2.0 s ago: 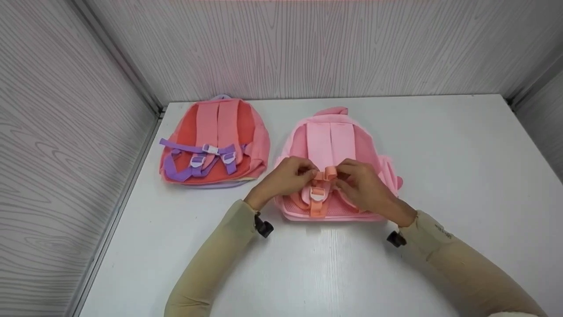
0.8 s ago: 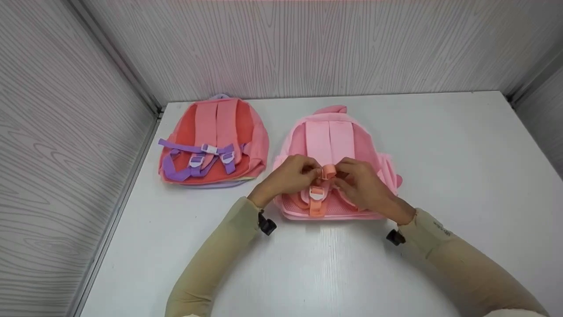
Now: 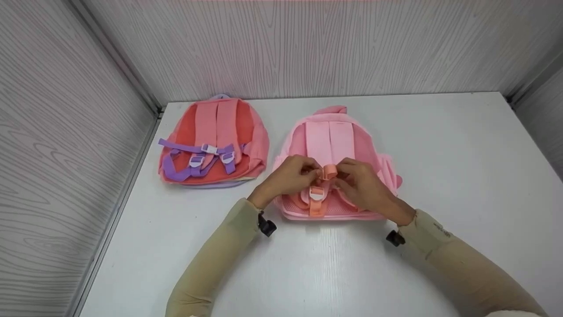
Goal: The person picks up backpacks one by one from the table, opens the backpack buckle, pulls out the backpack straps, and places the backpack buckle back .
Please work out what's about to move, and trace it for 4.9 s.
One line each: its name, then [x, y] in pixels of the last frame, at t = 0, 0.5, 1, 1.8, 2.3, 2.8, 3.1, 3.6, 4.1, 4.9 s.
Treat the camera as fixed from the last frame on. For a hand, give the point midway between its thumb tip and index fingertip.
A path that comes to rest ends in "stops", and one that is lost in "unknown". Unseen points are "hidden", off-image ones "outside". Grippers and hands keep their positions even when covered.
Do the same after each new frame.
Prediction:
right hand: [325, 177] [324, 176] [323, 175] [323, 171] [316, 166] [319, 166] [323, 165] [327, 167] [326, 166] [343, 165]

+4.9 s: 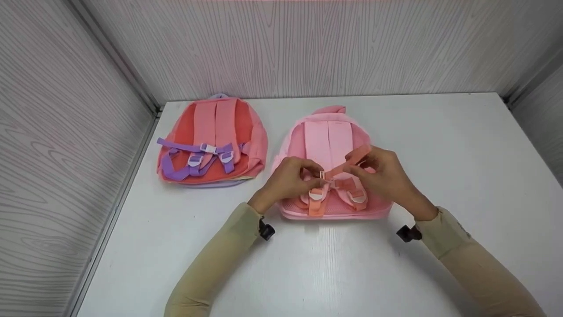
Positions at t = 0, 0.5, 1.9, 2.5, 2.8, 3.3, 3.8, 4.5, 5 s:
left hand: [321, 175] [322, 174] [329, 172] [337, 173] [344, 172] [352, 171] [357, 171] [362, 171] [366, 171]
right hand: [342, 164] [356, 158] [381, 164] [382, 167] stops

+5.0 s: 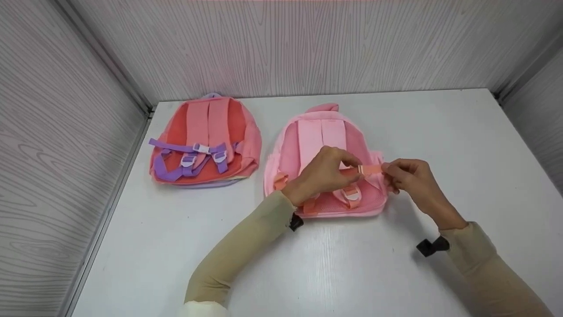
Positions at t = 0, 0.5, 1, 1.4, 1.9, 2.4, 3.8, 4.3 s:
left hand: [360, 168] [365, 167] [369, 167] [371, 166] [374, 168] [374, 169] [369, 170] [337, 163]

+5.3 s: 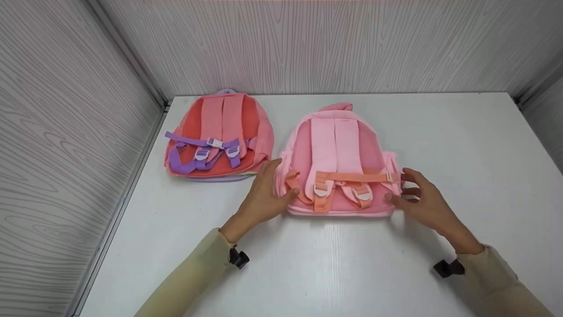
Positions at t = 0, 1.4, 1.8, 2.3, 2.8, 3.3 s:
light pink backpack: [339, 162] [354, 159] [364, 157] [384, 152] [399, 148] [414, 145]
left hand: [286, 172] [301, 176] [313, 174] [332, 168] [349, 165] [364, 164]
right hand: [390, 178] [405, 181] [415, 179] [436, 177] [452, 174] [468, 173]

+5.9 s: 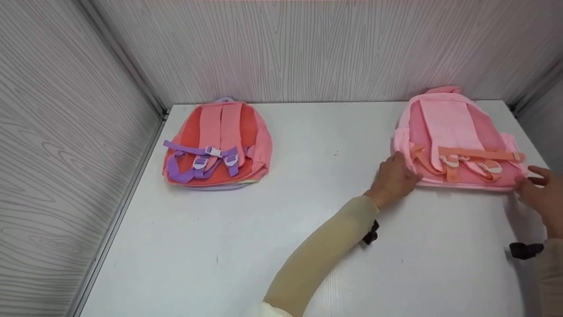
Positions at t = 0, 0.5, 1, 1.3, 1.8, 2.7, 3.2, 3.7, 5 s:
left hand: [412, 161] [394, 154] [357, 149] [337, 148] [301, 149] [221, 154] [186, 147] [163, 143] [169, 156]
right hand: [527, 168] [512, 151] [433, 146] [399, 147] [364, 144] [294, 145] [272, 150] [260, 150] [257, 155]

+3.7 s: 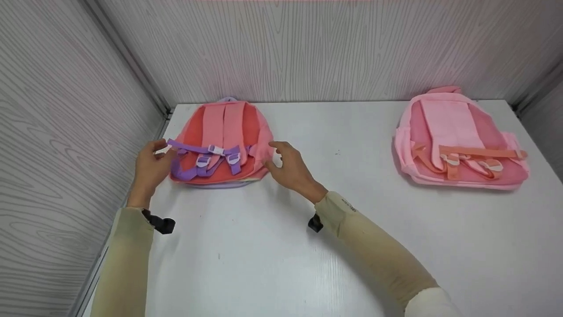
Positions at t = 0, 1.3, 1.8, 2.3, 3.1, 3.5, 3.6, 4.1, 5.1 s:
coral backpack with purple straps: [221, 144] [224, 146] [231, 147] [239, 153] [255, 156] [264, 157] [266, 156] [275, 157] [300, 159]
left hand: [167, 141] [172, 155] [179, 162] [189, 167] [207, 170] [215, 171] [217, 172] [225, 171] [251, 173]
right hand: [262, 149] [259, 153] [267, 157] [277, 164] [293, 172] [303, 173] [305, 174] [313, 174] [341, 178]

